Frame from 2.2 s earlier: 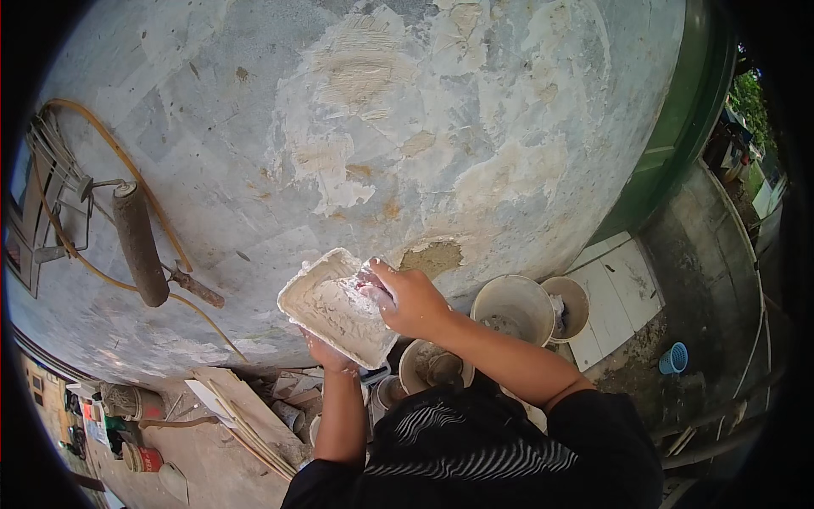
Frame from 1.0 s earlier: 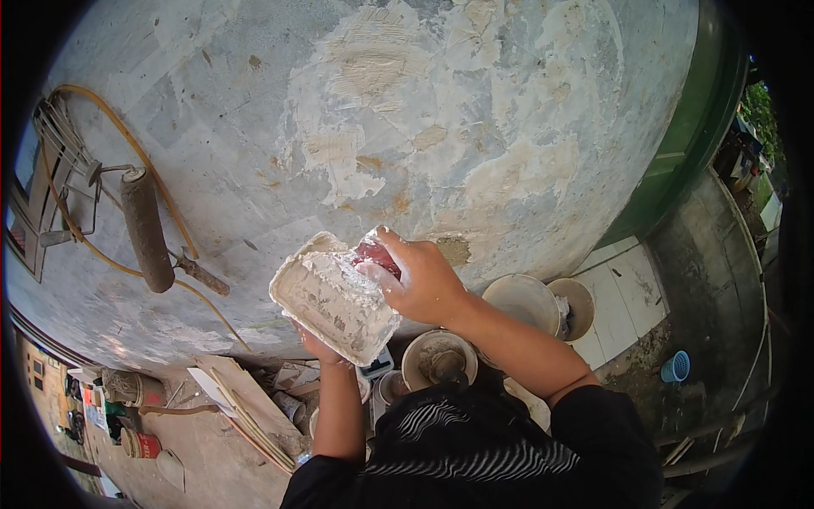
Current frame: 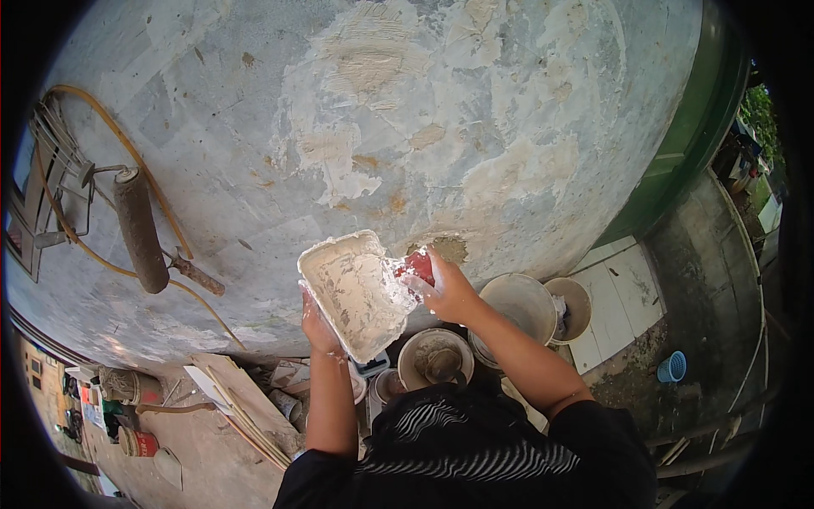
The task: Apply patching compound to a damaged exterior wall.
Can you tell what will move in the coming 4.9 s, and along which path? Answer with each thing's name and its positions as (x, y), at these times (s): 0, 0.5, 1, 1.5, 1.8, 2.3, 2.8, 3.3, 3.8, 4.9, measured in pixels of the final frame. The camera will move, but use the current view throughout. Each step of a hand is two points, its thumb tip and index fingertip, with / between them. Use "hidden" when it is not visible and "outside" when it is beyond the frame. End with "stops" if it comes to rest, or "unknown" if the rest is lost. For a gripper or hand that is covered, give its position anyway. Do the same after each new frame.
white rectangular plastic tub: (354, 295) (365, 295) (369, 293) (361, 285) (358, 277) (340, 269) (340, 274) (347, 288) (340, 297) (309, 324)
red putty scraper: (402, 274) (402, 277) (408, 276) (405, 280) (405, 283) (402, 295) (404, 303) (393, 311) (425, 277) (436, 255)
left hand: (302, 286)/(328, 260) (315, 276)/(344, 250) (318, 273)/(351, 257) (310, 283)/(335, 254) (308, 283)/(332, 248) (295, 289)/(311, 260) (301, 310)/(302, 266) (310, 311)/(314, 277) (308, 303)/(323, 277) (286, 330)/(293, 309)
right hand: (404, 280)/(418, 252) (404, 280)/(422, 253) (410, 277)/(419, 264) (404, 282)/(417, 271) (404, 289)/(416, 277) (413, 304)/(412, 294) (412, 308)/(402, 305) (400, 310)/(392, 308) (440, 278)/(432, 274) (440, 249)/(430, 248)

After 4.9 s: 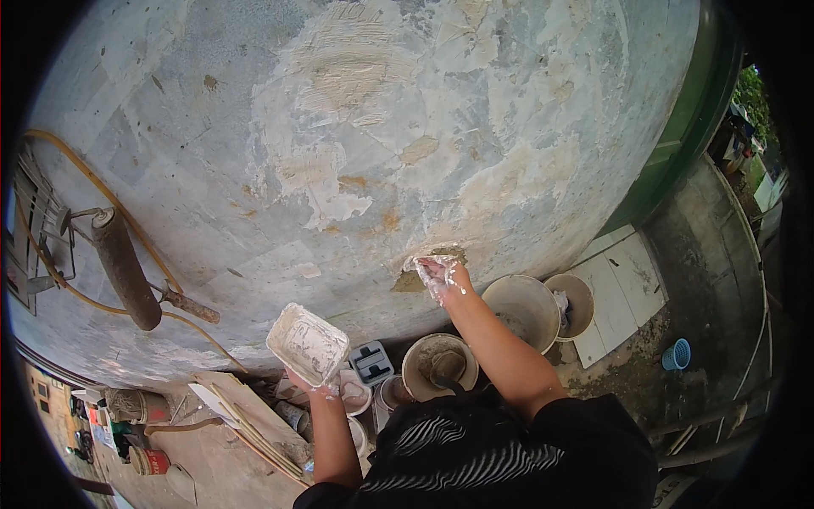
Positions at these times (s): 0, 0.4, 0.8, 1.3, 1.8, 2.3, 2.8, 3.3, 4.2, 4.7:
white rectangular plastic tub: (308, 345) (312, 344) (308, 347) (309, 345) (313, 340) (318, 339) (325, 332) (318, 337) (325, 339) (326, 340)
red putty scraper: (434, 265) (452, 257) (429, 270) (440, 276) (436, 259) (426, 275) (445, 244) (429, 259) (420, 254) (438, 305)
left hand: (285, 352)/(291, 330) (290, 350)/(297, 327) (285, 355)/(292, 332) (286, 352)/(291, 329) (290, 347)/(296, 324) (295, 345)/(302, 322) (300, 338)/(310, 316) (294, 345)/(302, 320) (302, 344)/(312, 321) (301, 347)/(311, 324)
right hand: (437, 259)/(427, 257) (463, 257)/(448, 256) (433, 270)/(426, 267) (449, 275)/(440, 271) (438, 256)/(430, 254) (428, 271)/(417, 268) (465, 247)/(447, 241) (429, 249)/(418, 250) (428, 249)/(416, 249) (446, 299)/(433, 300)

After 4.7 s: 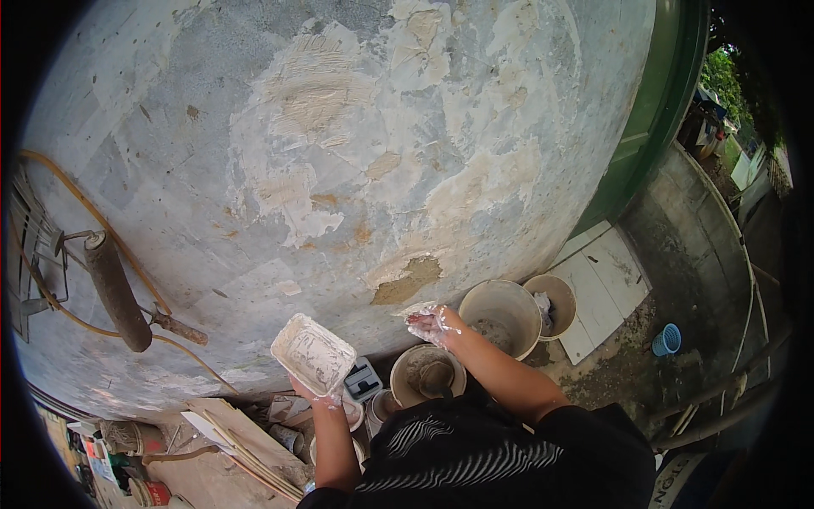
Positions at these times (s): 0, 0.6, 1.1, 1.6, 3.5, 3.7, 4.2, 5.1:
white rectangular plastic tub: (313, 355) (313, 356) (315, 355) (313, 365) (334, 339) (337, 336) (344, 332) (343, 328)
red putty scraper: (420, 314) (413, 236) (407, 291) (463, 247) (424, 293) (403, 302) (383, 311) (384, 305)
left hand: (289, 362)/(297, 340) (290, 362)/(298, 339) (288, 359)/(299, 336) (286, 370)/(297, 346) (287, 350)/(304, 316) (293, 350)/(308, 316) (307, 359)/(319, 318) (310, 351)/(321, 310)
right hand: (427, 308)/(414, 310) (431, 241)/(413, 235) (417, 287)/(405, 287) (479, 248)/(465, 245) (440, 294)/(435, 273) (414, 309)/(411, 289) (388, 317)/(385, 294) (383, 313)/(386, 289)

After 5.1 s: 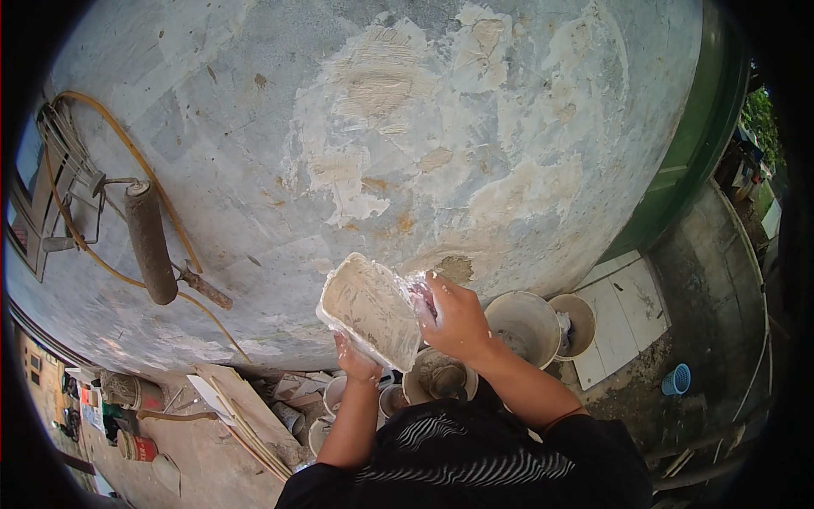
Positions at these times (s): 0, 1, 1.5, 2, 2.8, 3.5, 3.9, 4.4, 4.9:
white rectangular plastic tub: (370, 312) (381, 316) (372, 316) (376, 312) (370, 319) (352, 323) (341, 325) (342, 326) (367, 333)
red putty scraper: (415, 294) (407, 292) (411, 296) (403, 284) (393, 283) (363, 312) (359, 323) (366, 322) (380, 320)
left hand: (334, 329)/(351, 292) (354, 326)/(364, 294) (332, 333)/(347, 291) (340, 323)/(357, 289) (322, 329)/(342, 296) (312, 327)/(332, 294) (307, 342)/(318, 297) (305, 335)/(317, 302) (329, 328)/(345, 306)
right hand: (413, 301)/(419, 279) (408, 294)/(414, 275) (415, 305)/(416, 284) (408, 292)/(407, 275) (394, 289)/(403, 254) (378, 321)/(364, 288) (374, 336)/(366, 303) (371, 333)/(370, 294) (379, 324)/(374, 296)

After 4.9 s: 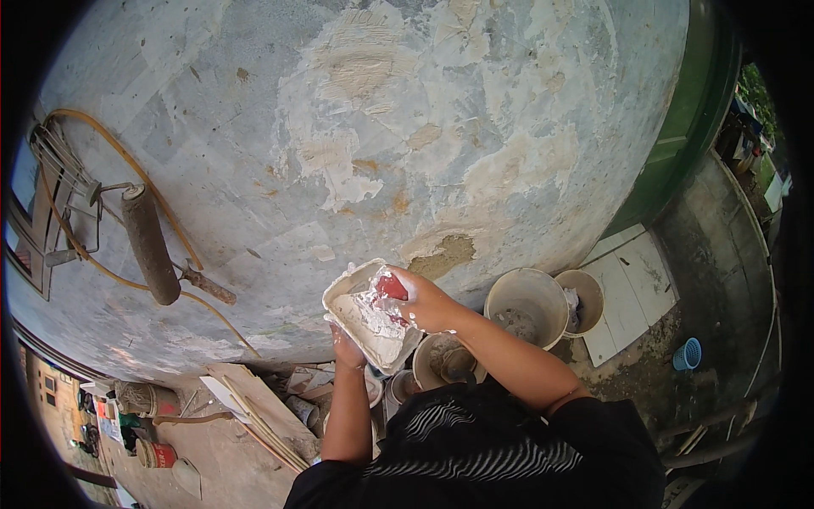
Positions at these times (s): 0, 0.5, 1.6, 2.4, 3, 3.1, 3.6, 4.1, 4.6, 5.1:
white rectangular plastic tub: (370, 317) (359, 315) (323, 355) (320, 341) (307, 344) (308, 344) (301, 345) (300, 345) (291, 353) (291, 350)
red putty scraper: (382, 302) (416, 303) (422, 291) (405, 310) (424, 280) (424, 275) (411, 272) (386, 275) (370, 311) (414, 312)
left hand: (333, 314)/(347, 291) (316, 314)/(338, 296) (284, 358)/(296, 338) (282, 343)/(296, 323) (270, 339)/(287, 322) (270, 338)/(287, 321) (267, 336)/(284, 322) (265, 335)/(281, 321) (253, 348)/(269, 331) (257, 346)/(274, 329)
right hand: (380, 306)/(375, 278) (419, 291)/(414, 285) (424, 296)/(426, 287) (404, 318)/(404, 309) (416, 287)/(426, 277) (411, 281)/(422, 272) (393, 280)/(406, 272) (367, 283)/(384, 278) (368, 315)/(367, 302) (422, 302)/(416, 297)

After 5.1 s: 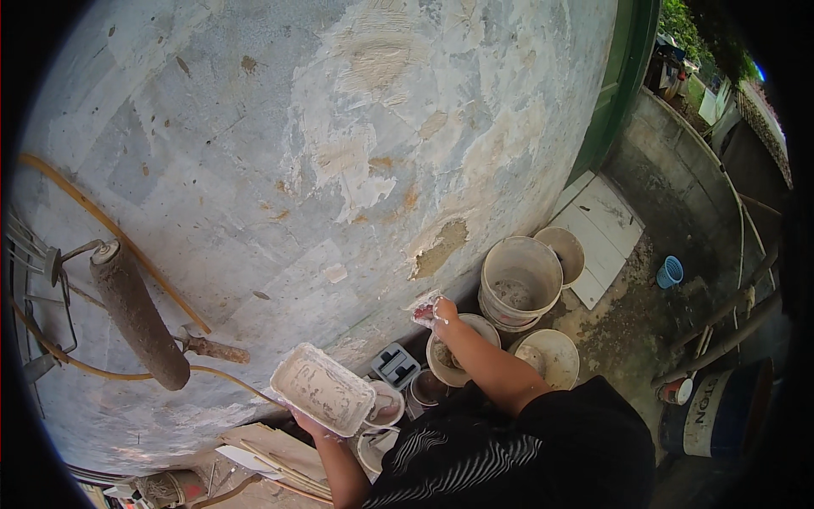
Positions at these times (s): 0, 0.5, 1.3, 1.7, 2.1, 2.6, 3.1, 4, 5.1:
white rectangular plastic tub: (323, 389) (324, 387) (335, 394) (342, 408) (380, 423) (387, 488) outside outside hidden
red putty scraper: (425, 309) (362, 321) (385, 280) (447, 319) (440, 286) (397, 401) outside outside hidden
left hand: (285, 398)/(296, 373) (288, 396)/(296, 374) (297, 403)/(309, 379) (302, 425)/(310, 396) (340, 446)/(342, 417) outside/(351, 489) outside outside unknown
right hand: (429, 298)/(422, 295) (367, 318)/(361, 316) (402, 281)/(389, 274) (455, 307)/(441, 309) (441, 279)/(431, 283) (408, 391)/(395, 394) outside outside unknown

